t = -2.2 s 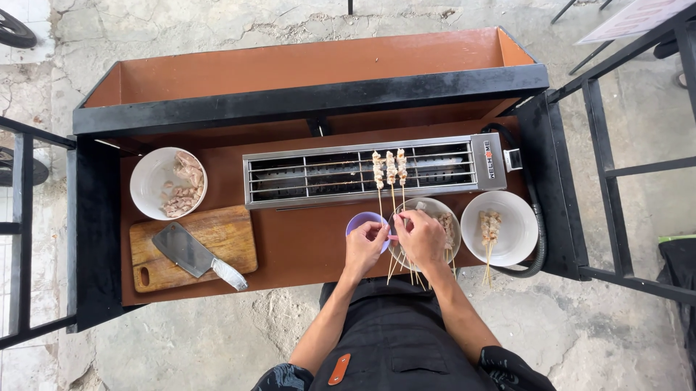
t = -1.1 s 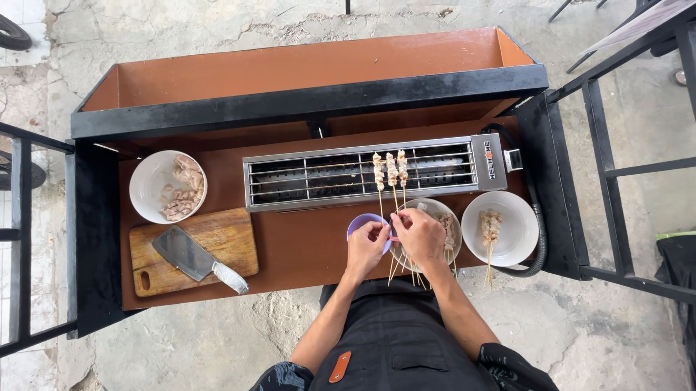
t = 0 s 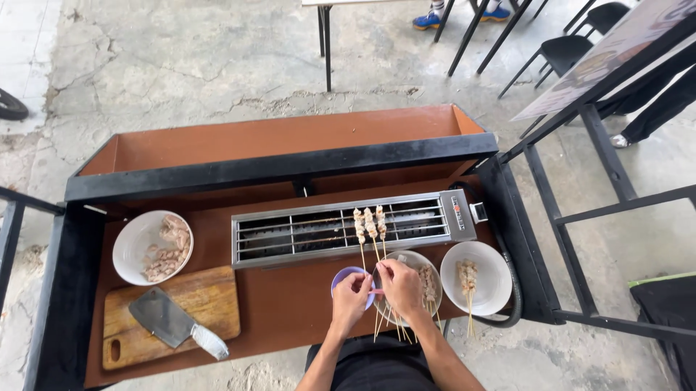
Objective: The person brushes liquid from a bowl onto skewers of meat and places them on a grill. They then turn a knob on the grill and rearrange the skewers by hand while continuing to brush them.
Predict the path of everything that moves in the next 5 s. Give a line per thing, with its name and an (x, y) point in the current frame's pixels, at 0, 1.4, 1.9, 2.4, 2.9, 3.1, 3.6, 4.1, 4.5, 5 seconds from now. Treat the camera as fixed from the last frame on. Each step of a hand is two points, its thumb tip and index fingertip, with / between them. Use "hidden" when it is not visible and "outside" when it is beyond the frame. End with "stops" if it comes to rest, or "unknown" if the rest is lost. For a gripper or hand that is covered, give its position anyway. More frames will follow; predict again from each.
left hand: (370, 277)/(369, 277) (375, 276)/(380, 282) (374, 276)/(379, 284) (374, 279)/(380, 287) (373, 283)/(382, 288) (374, 285)/(384, 290) (374, 287)/(383, 289) (373, 287)/(383, 289) (373, 286)/(382, 289) (373, 283)/(376, 290)

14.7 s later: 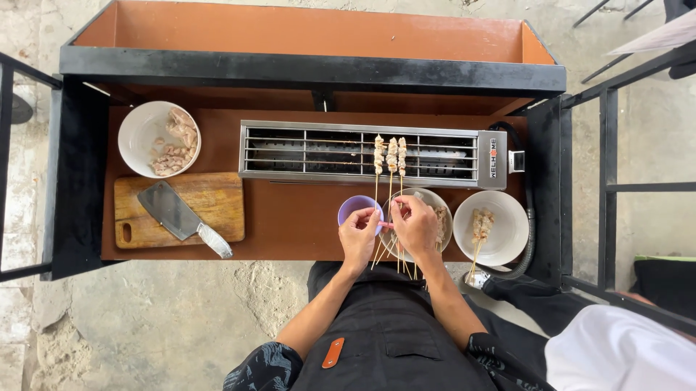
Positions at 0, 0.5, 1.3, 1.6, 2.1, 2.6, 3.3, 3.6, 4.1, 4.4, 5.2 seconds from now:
meat skewer: (402, 164) (405, 162) (398, 157) stops
left hand: (378, 212)/(377, 210) (378, 212)/(377, 209) (376, 214)/(365, 204) (382, 213)/(368, 202) (383, 211)/(370, 200) (383, 210)/(368, 200) (383, 212)/(367, 200) (381, 215)/(363, 205) (380, 213)/(370, 208) (382, 214)/(375, 211) (385, 212)/(382, 211)

